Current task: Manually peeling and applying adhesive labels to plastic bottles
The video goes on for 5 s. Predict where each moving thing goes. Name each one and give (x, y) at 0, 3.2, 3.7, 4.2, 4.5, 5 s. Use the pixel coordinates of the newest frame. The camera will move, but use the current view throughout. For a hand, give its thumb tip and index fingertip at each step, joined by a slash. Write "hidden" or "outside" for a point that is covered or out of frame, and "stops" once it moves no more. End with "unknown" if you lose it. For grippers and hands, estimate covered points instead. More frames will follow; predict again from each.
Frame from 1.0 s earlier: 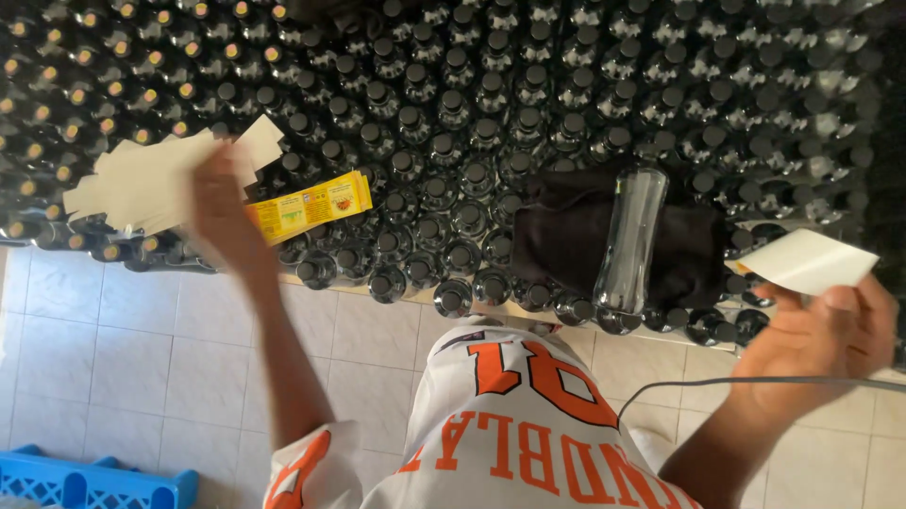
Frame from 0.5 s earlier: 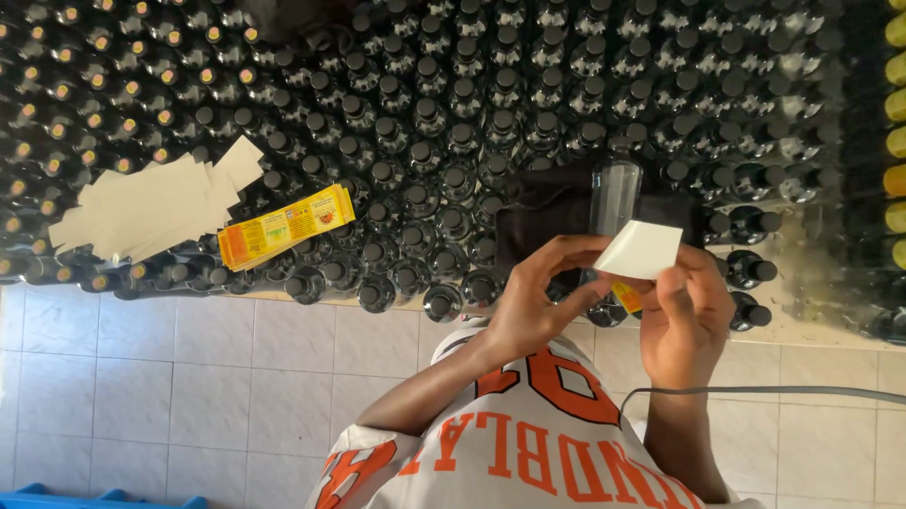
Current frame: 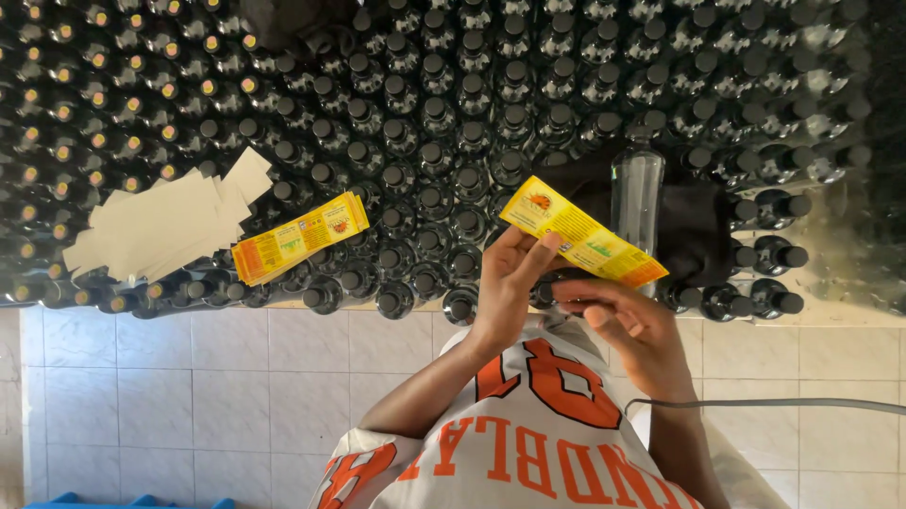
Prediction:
yellow adhesive label: (583, 235) (720, 239) (722, 239) (704, 234) (691, 233) (661, 227)
left hand: (555, 237)/(562, 221) (691, 232)/(686, 221) (690, 232)/(686, 221) (670, 229)/(664, 219) (655, 231)/(663, 224) (635, 231)/(623, 209)

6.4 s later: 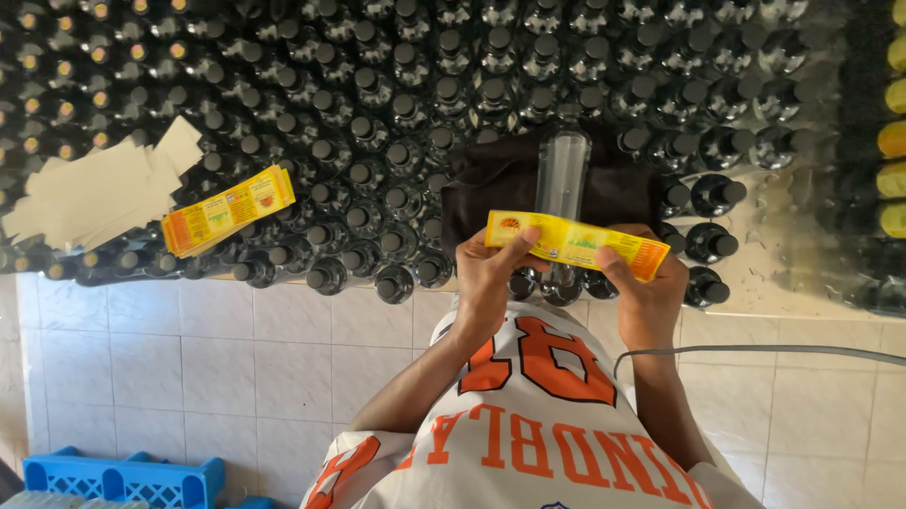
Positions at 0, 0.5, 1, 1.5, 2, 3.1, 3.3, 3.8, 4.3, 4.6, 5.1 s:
yellow adhesive label: (576, 243) (573, 235) (575, 198) (572, 191) (572, 190) (570, 190) (569, 191) (568, 191) (567, 191) (572, 197) (603, 243)
clear plastic bottle with black cap: (562, 201) (562, 201) (562, 201) (562, 201) (562, 201) (562, 201) (562, 201) (562, 201) (561, 200) (563, 199) (616, 210)
left hand: (539, 231)/(538, 233) (541, 222)/(535, 201) (543, 186)/(534, 165) (540, 180)/(532, 163) (539, 179)/(532, 164) (538, 179)/(531, 164) (539, 180)/(530, 164) (542, 180)/(532, 163) (547, 179)/(540, 173) (544, 187)/(537, 190) (587, 240)/(568, 223)
right hand: (591, 244)/(604, 240) (588, 225)/(593, 221) (593, 195)/(602, 197) (592, 185)/(598, 191) (594, 184)/(597, 189) (591, 186)/(596, 191) (590, 186)/(595, 190) (589, 186)/(597, 194) (581, 187)/(596, 196) (584, 200)/(597, 197) (563, 293)/(583, 220)

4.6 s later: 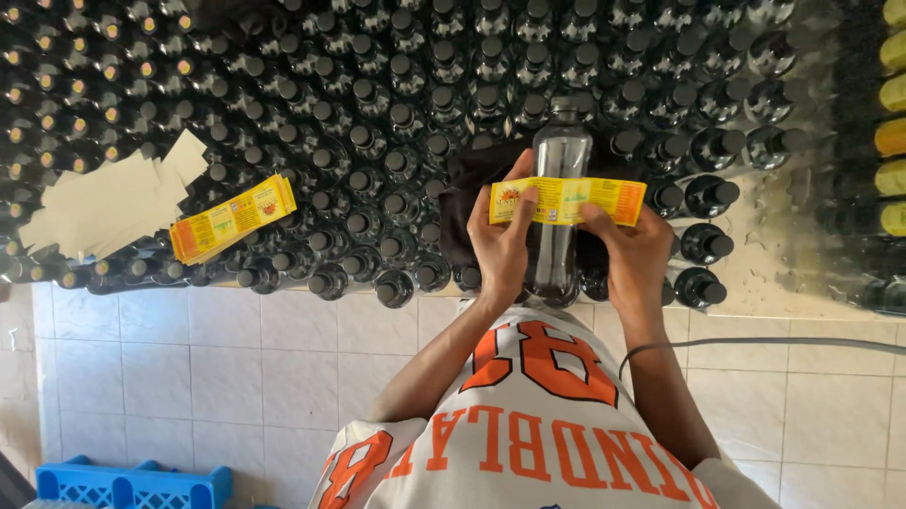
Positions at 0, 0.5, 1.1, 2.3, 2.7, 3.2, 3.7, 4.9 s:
yellow adhesive label: (566, 201) (596, 245) (621, 242) (597, 261) (597, 267) (603, 278) (581, 227) (573, 234)
clear plastic bottle with black cap: (558, 202) (608, 211) (644, 197) (604, 222) (604, 225) (608, 234) (560, 212) (565, 215)
left hand: (537, 191)/(532, 194) (577, 242)/(559, 225) (594, 276)/(586, 253) (553, 242)/(581, 191) (571, 239)/(586, 181) (577, 259)/(607, 210) (583, 256)/(548, 143) (623, 271)/(585, 196)
right hand: (579, 204)/(592, 200) (559, 296)/(579, 223) (572, 248)/(597, 214) (549, 250)/(623, 222) (545, 250)/(622, 221) (542, 262)/(601, 218) (537, 287)/(555, 235) (560, 289)/(627, 209)

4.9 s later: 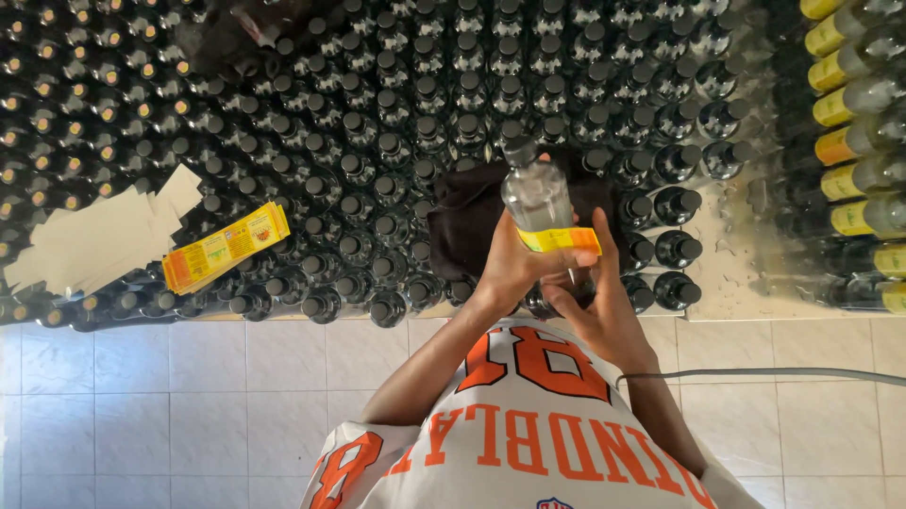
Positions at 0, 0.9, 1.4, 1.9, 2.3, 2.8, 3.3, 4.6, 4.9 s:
yellow adhesive label: (553, 239) (553, 218) (560, 220) (572, 220) (613, 214) (703, 299) (818, 323) (898, 293) (898, 293)
clear plastic bottle with black cap: (545, 222) (549, 209) (551, 211) (564, 212) (611, 204) (729, 294) (837, 331) (904, 296) (904, 296)
left hand: (601, 268)/(562, 204) (588, 218)/(568, 171) (586, 199)/(558, 164) (590, 190)/(558, 166) (680, 274)/(644, 205) (737, 329)/(757, 253) (803, 331)/(836, 276) (659, 248)/(630, 208) (530, 213)/(510, 180)
right hand: (546, 292)/(601, 214) (546, 271)/(629, 220) (557, 267)/(639, 229) (571, 261)/(663, 234) (615, 264)/(726, 226) outside outside (778, 205)/(842, 170) (676, 186)/(722, 145)

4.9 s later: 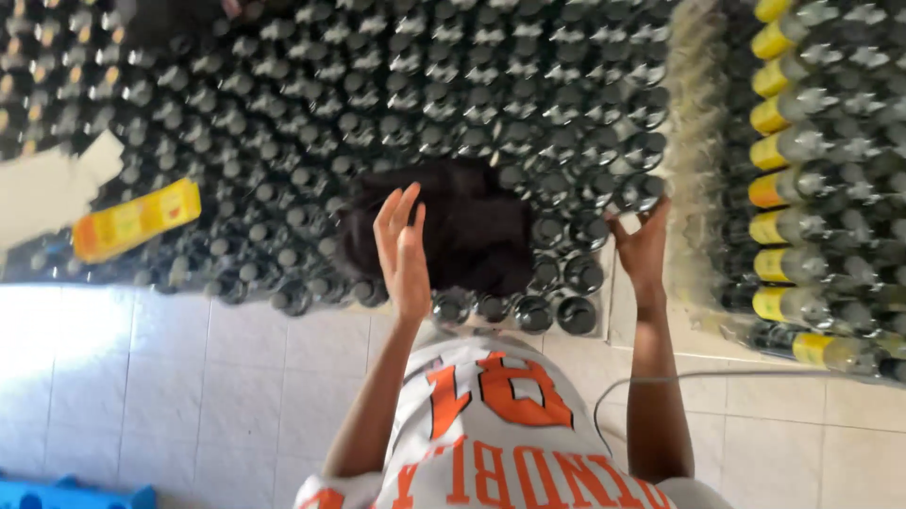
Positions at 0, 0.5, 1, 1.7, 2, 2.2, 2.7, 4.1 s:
clear plastic bottle with black cap: (640, 197) (671, 235) (445, 214) (424, 223) (439, 219) (432, 218) (425, 219) (433, 206)
black cloth: (439, 229) (439, 229) (439, 229) (414, 232) (430, 232) (432, 231) (440, 236) (426, 221)
left hand: (407, 231)/(400, 194) (399, 213)/(376, 173) (351, 212)/(325, 169) (331, 195)/(339, 200) (344, 188)/(359, 196) (344, 186)/(368, 177) (377, 227)/(370, 190) (460, 254)/(458, 215)
right hand: (600, 218)/(646, 184) (636, 232)/(703, 223) (432, 189)/(471, 170) (427, 198)/(442, 186) (439, 196)/(469, 187) (426, 196)/(461, 191) (472, 195)/(494, 174) (457, 215)/(451, 179)

